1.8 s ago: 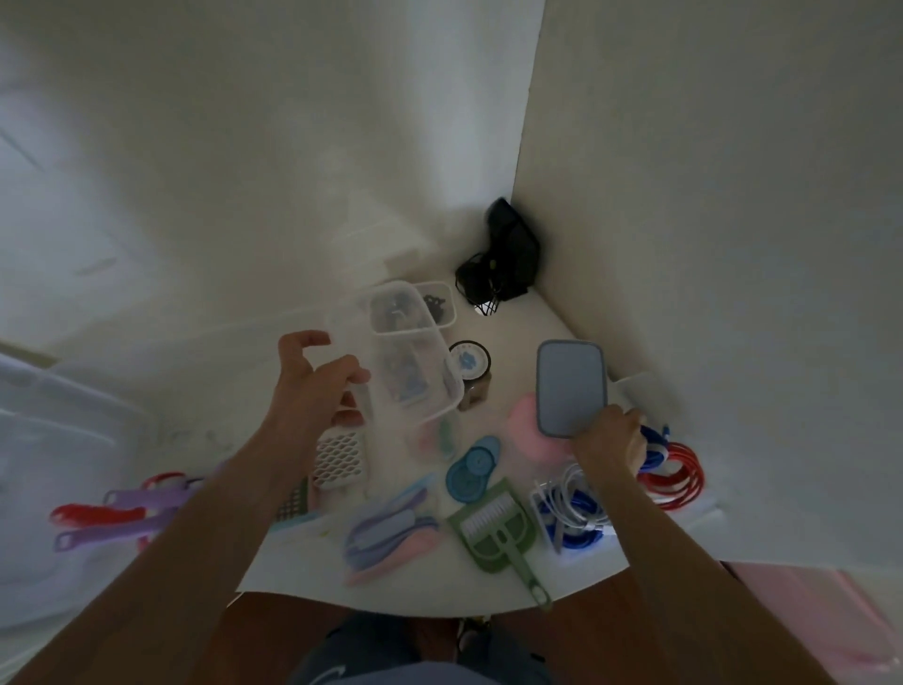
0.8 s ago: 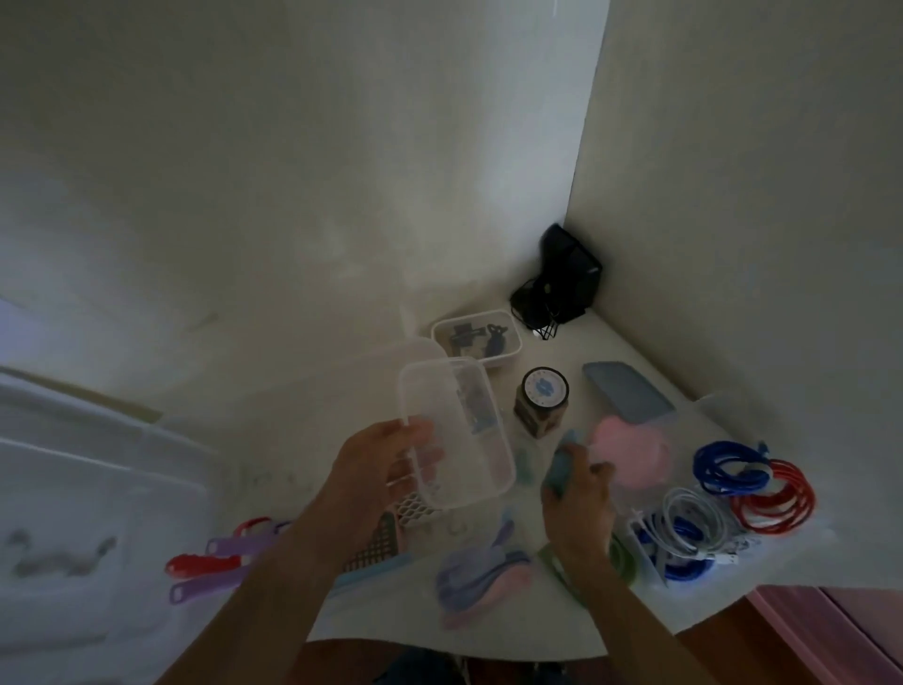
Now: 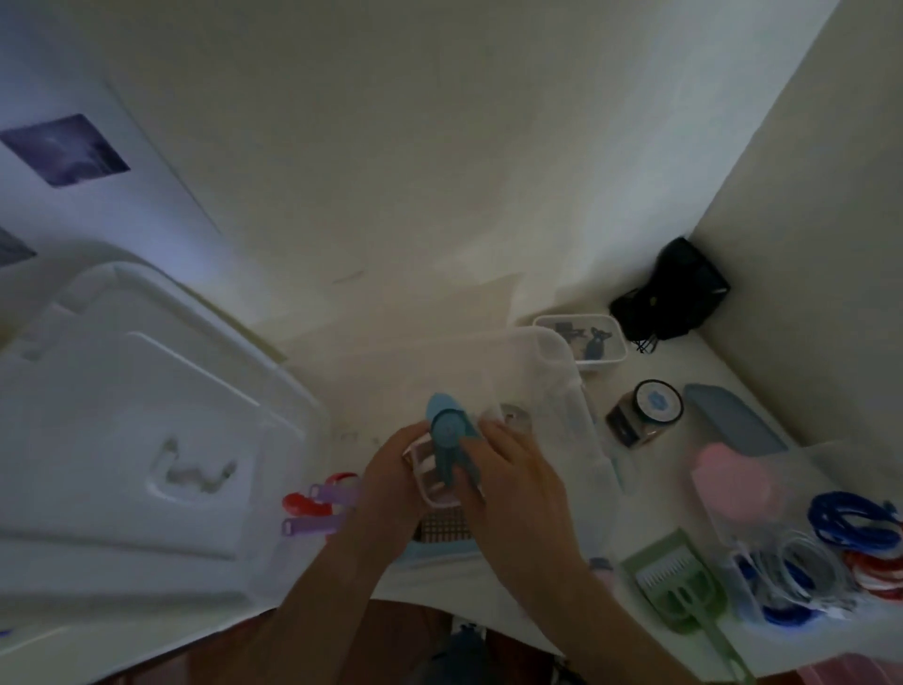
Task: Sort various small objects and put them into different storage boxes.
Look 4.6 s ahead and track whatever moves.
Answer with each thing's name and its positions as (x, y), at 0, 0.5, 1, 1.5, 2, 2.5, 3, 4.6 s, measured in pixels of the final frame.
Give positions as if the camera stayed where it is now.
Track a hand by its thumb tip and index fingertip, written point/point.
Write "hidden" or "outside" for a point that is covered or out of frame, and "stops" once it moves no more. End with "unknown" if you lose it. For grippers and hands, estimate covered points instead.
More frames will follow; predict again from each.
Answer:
small clear plastic container: (454, 441) (403, 424) (411, 427) (427, 425) (420, 430) (412, 433) (425, 432) (419, 437)
blue correction tape dispenser: (451, 438) (399, 418) (401, 420) (421, 398) (423, 423) (414, 423) (422, 426) (420, 437)
narrow clear plastic case: (497, 418) (479, 424) (491, 391) (416, 421) (404, 432) stops
translucent grey-blue tape dispenser: (516, 418) (516, 418) (516, 418) (516, 418) (516, 418) (516, 418) (516, 418) (426, 429)
small purple item: hidden hidden hidden (502, 433) (502, 433) (502, 433) (502, 433) (483, 395)
left hand: (430, 430)/(454, 438) (385, 412)/(394, 415) (393, 413)/(408, 426) (417, 412)/(439, 421) (400, 421)/(408, 424) (391, 416)/(398, 419) (407, 417)/(416, 423) (397, 428)/(400, 422)
right hand: (456, 472)/(461, 441) (501, 424)/(501, 402) (491, 414)/(506, 409) (415, 433)/(430, 421) (498, 425)/(522, 431) (496, 410)/(496, 405) (515, 402)/(516, 388) (479, 403)/(481, 386)

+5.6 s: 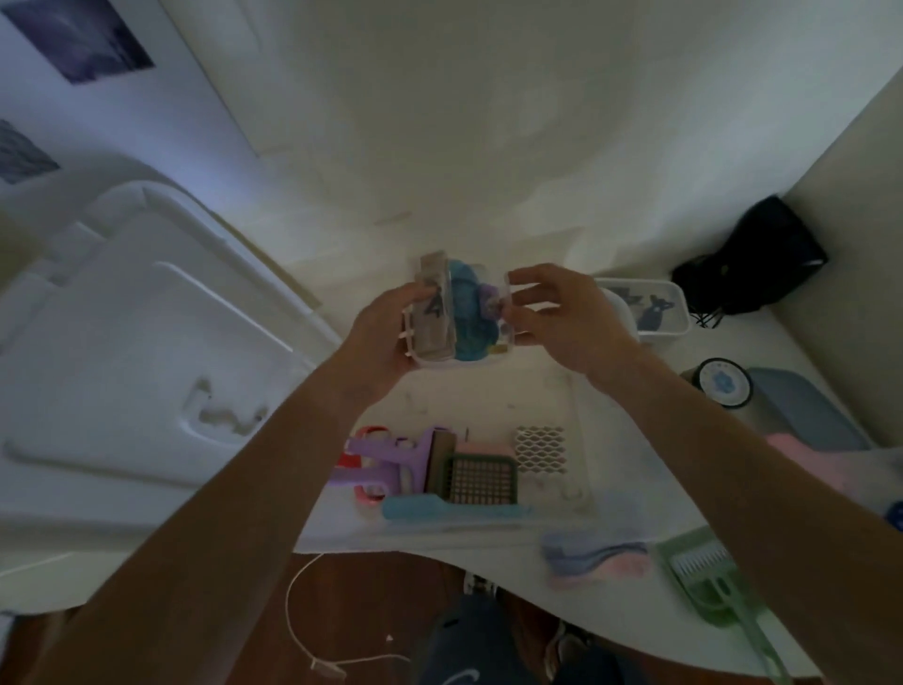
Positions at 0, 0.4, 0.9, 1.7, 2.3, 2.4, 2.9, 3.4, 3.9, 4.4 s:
small clear plastic container: (459, 311) (430, 345) (379, 347) (353, 360) (349, 351) (349, 351) (435, 360) (654, 390) (642, 391) (655, 381)
blue-grey container lid: (807, 410) (807, 410) (807, 410) (807, 410) (807, 410) (807, 410) (807, 410) (807, 410) (807, 410) (792, 392)
blue correction tape dispenser: (473, 319) (445, 354) (396, 354) (371, 370) (367, 361) (366, 361) (452, 370) (668, 412) (659, 408) (672, 399)
narrow clear plastic case: (432, 306) (408, 344) (356, 346) (332, 363) (327, 356) (325, 356) (409, 359) (625, 393) (615, 393) (630, 383)
translucent grey-blue tape dispenser: (467, 292) (438, 330) (379, 332) (348, 348) (342, 341) (341, 342) (441, 346) (684, 382) (688, 376) (702, 367)
tiny yellow item: (498, 347) (470, 378) (422, 376) (398, 392) (394, 383) (393, 384) (477, 398) (702, 448) (691, 438) (703, 432)
small purple item: (491, 298) (462, 335) (406, 333) (379, 350) (373, 343) (372, 343) (465, 350) (706, 394) (692, 386) (707, 377)
green grid soap dish: (481, 480) (481, 480) (476, 480) (505, 444) stops
purple lint roller with brown roll: (420, 458) (420, 458) (420, 458) (407, 443) (450, 396) stops
purple lint roller with white roll: (384, 477) (384, 477) (384, 477) (384, 477) (361, 458) (392, 426) (419, 433) stops
left hand: (435, 290)/(446, 294) (409, 332)/(436, 329) (353, 334)/(374, 326) (326, 356)/(348, 349) (324, 345)/(342, 339) (320, 349)/(342, 342) (411, 345)/(441, 340) (628, 381)/(654, 385) (615, 384)/(641, 388) (635, 374)/(662, 379)
right hand: (506, 305)/(508, 285) (583, 500)/(582, 505) (473, 470)/(461, 439) (422, 466)/(422, 432) (371, 472)/(374, 445) (394, 432)/(399, 420) (517, 420)/(509, 402) (748, 432)/(743, 424) (638, 474)/(657, 443) (799, 401)/(817, 396)

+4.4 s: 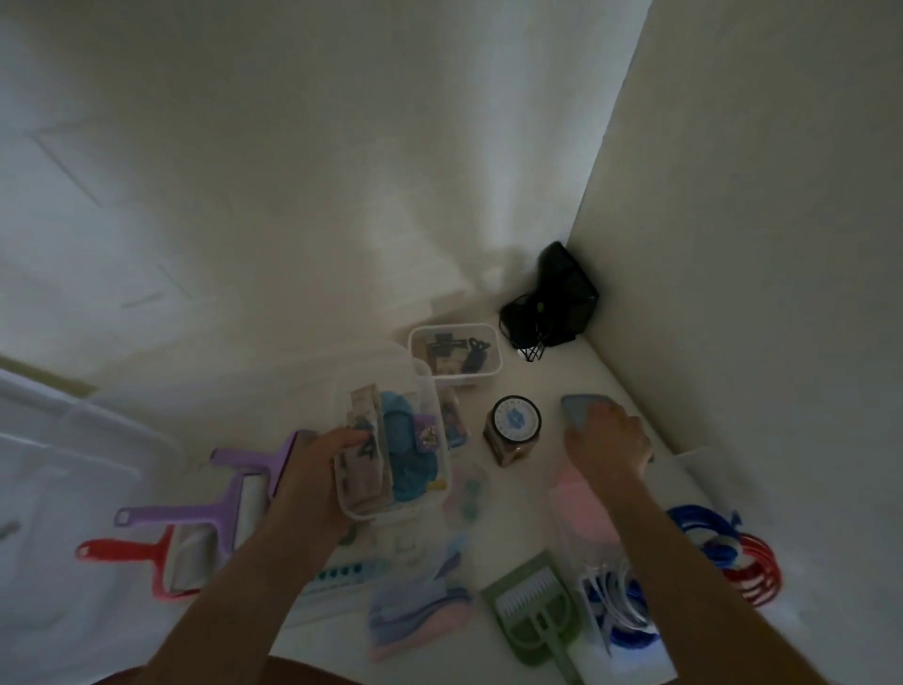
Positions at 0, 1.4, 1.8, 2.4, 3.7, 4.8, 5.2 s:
small clear plastic container: (391, 441) (496, 472) (521, 481) (537, 467) hidden hidden hidden
blue-grey container lid: (593, 415) (502, 456) (522, 465) (533, 449) (527, 487) (536, 464) (551, 469)
left hand: (370, 436)/(398, 437) (502, 443)/(472, 440) (543, 469)/(507, 443) (505, 403)/(477, 406) (530, 435)/(489, 423) (507, 420)/(515, 447) (545, 438)/(528, 473)
right hand: (576, 429)/(594, 421) (564, 458)/(560, 446) (595, 461)/(580, 446) (614, 479)/(636, 458) (626, 437)/(597, 442) (568, 428)/(545, 451) (580, 402)/(558, 460)

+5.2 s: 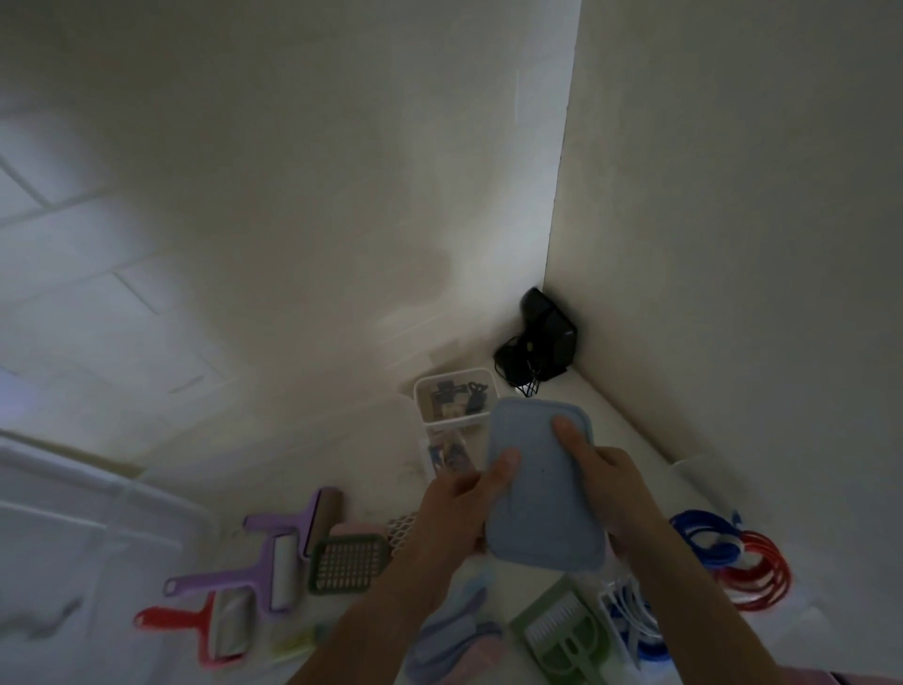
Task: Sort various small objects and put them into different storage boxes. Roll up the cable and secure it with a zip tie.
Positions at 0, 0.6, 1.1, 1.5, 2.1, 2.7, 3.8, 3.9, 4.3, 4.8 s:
blue-grey container lid: (543, 483) (521, 428) (457, 368) (457, 381) stops
coiled blue cable: (705, 540) (705, 540) (705, 540) (705, 540) (705, 540) (705, 540) (634, 543) (625, 549) (620, 570) (644, 600)
coiled grey cable: (662, 594) (662, 594) (662, 594) (662, 594) (662, 594) (662, 594) (672, 598) (664, 600) (749, 589) (748, 616)
coiled white cable: hidden (645, 605) (645, 605) (645, 605) (645, 605) (645, 605) (649, 600) (642, 602) (728, 587) (732, 616)
left hand: (527, 452)/(522, 487) (498, 450)/(482, 438) (438, 365)/(417, 358) (429, 385)/(416, 368) (473, 408)/(452, 375) (652, 553)/(629, 514) (623, 526)/(635, 547) (614, 530)/(622, 549) (608, 551)/(612, 561) (643, 560)/(651, 583)
right hand: (555, 420)/(550, 475) (551, 415)/(557, 425) (486, 361)/(497, 375) (489, 378)/(499, 370) (516, 401)/(512, 369) (787, 577)/(785, 561) (665, 606)/(688, 590) (672, 600)/(683, 594) (758, 583)/(744, 569) (777, 598)/(739, 602)

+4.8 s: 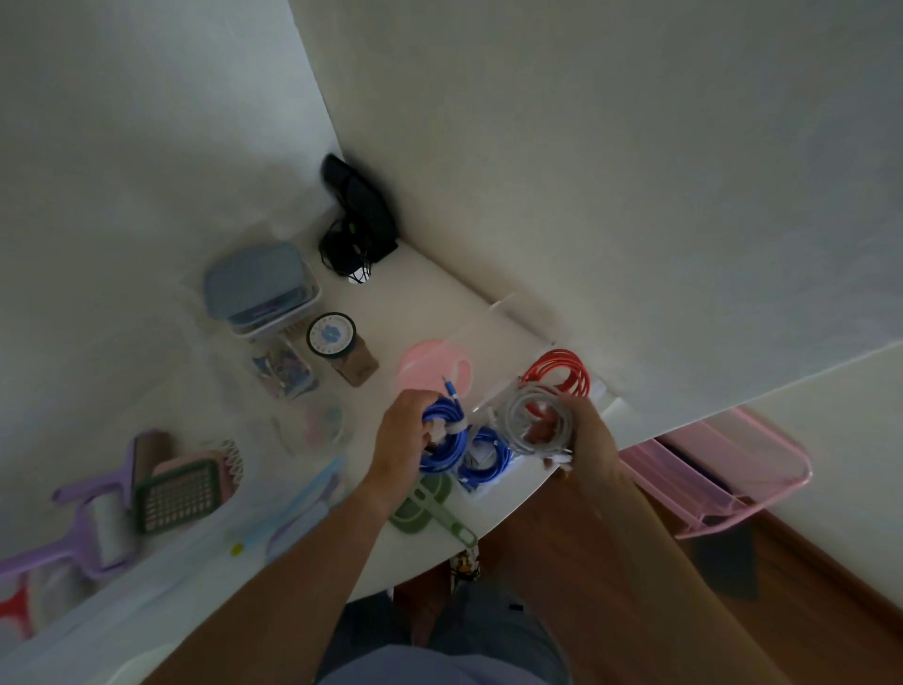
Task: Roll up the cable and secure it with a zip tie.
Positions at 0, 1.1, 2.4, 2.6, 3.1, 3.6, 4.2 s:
coiled blue cable: (440, 434) (435, 430) (484, 453) (484, 450) (480, 457) stops
coiled white cable: (532, 424) (464, 397) (515, 418) (515, 418) hidden hidden hidden
coiled red cable: (556, 379) (556, 379) (556, 379) (556, 379) (550, 381) (590, 361) (594, 399)
left hand: (440, 399)/(444, 417) (456, 400)/(444, 413) (480, 460)/(471, 428) (487, 454)/(485, 405) (500, 453)/(517, 411) (511, 447)/(516, 397) (539, 439)/(552, 402)
right hand: (558, 395)/(534, 409) (574, 387)/(552, 390) (545, 409)/(531, 424) (543, 416)/(559, 415) (562, 387)/(563, 343) (615, 358)/(621, 350) (620, 394)/(627, 387)

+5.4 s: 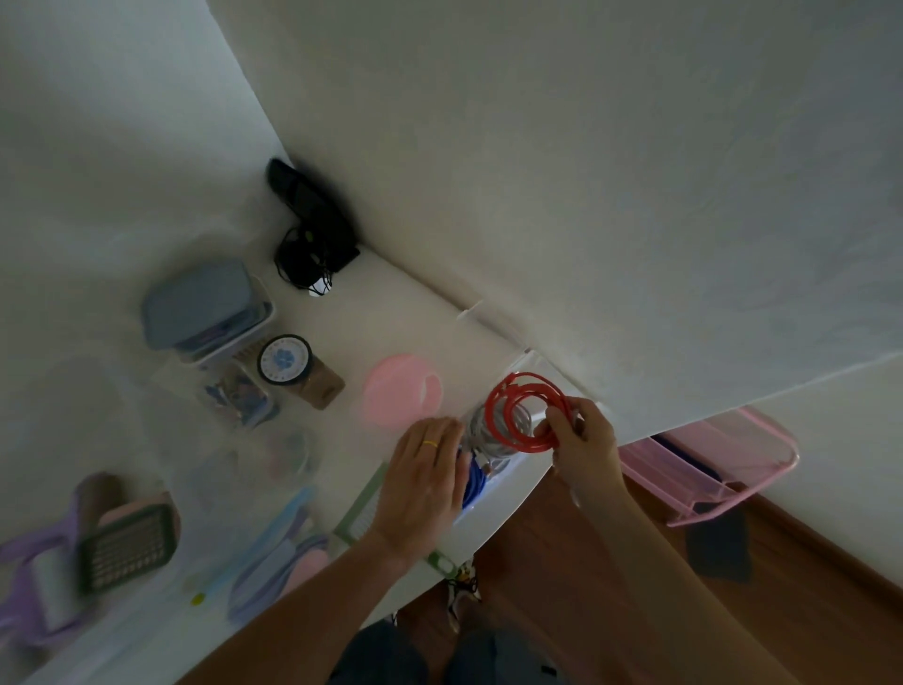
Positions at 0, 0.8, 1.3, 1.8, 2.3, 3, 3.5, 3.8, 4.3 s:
coiled red cable: (526, 412) (368, 399) (159, 557) (162, 564) outside outside outside outside (59, 345)
grey cable tie strap: (576, 421) hidden hidden (335, 444) (580, 538) hidden hidden (260, 226) (440, 242)
left hand: (468, 464)/(461, 426) (291, 342)/(345, 390) (57, 425)/(75, 583) outside outside outside outside outside outside
right hand: (553, 406)/(551, 406) (418, 364)/(396, 396) (170, 457)/(284, 579) (217, 350)/(119, 358) unknown

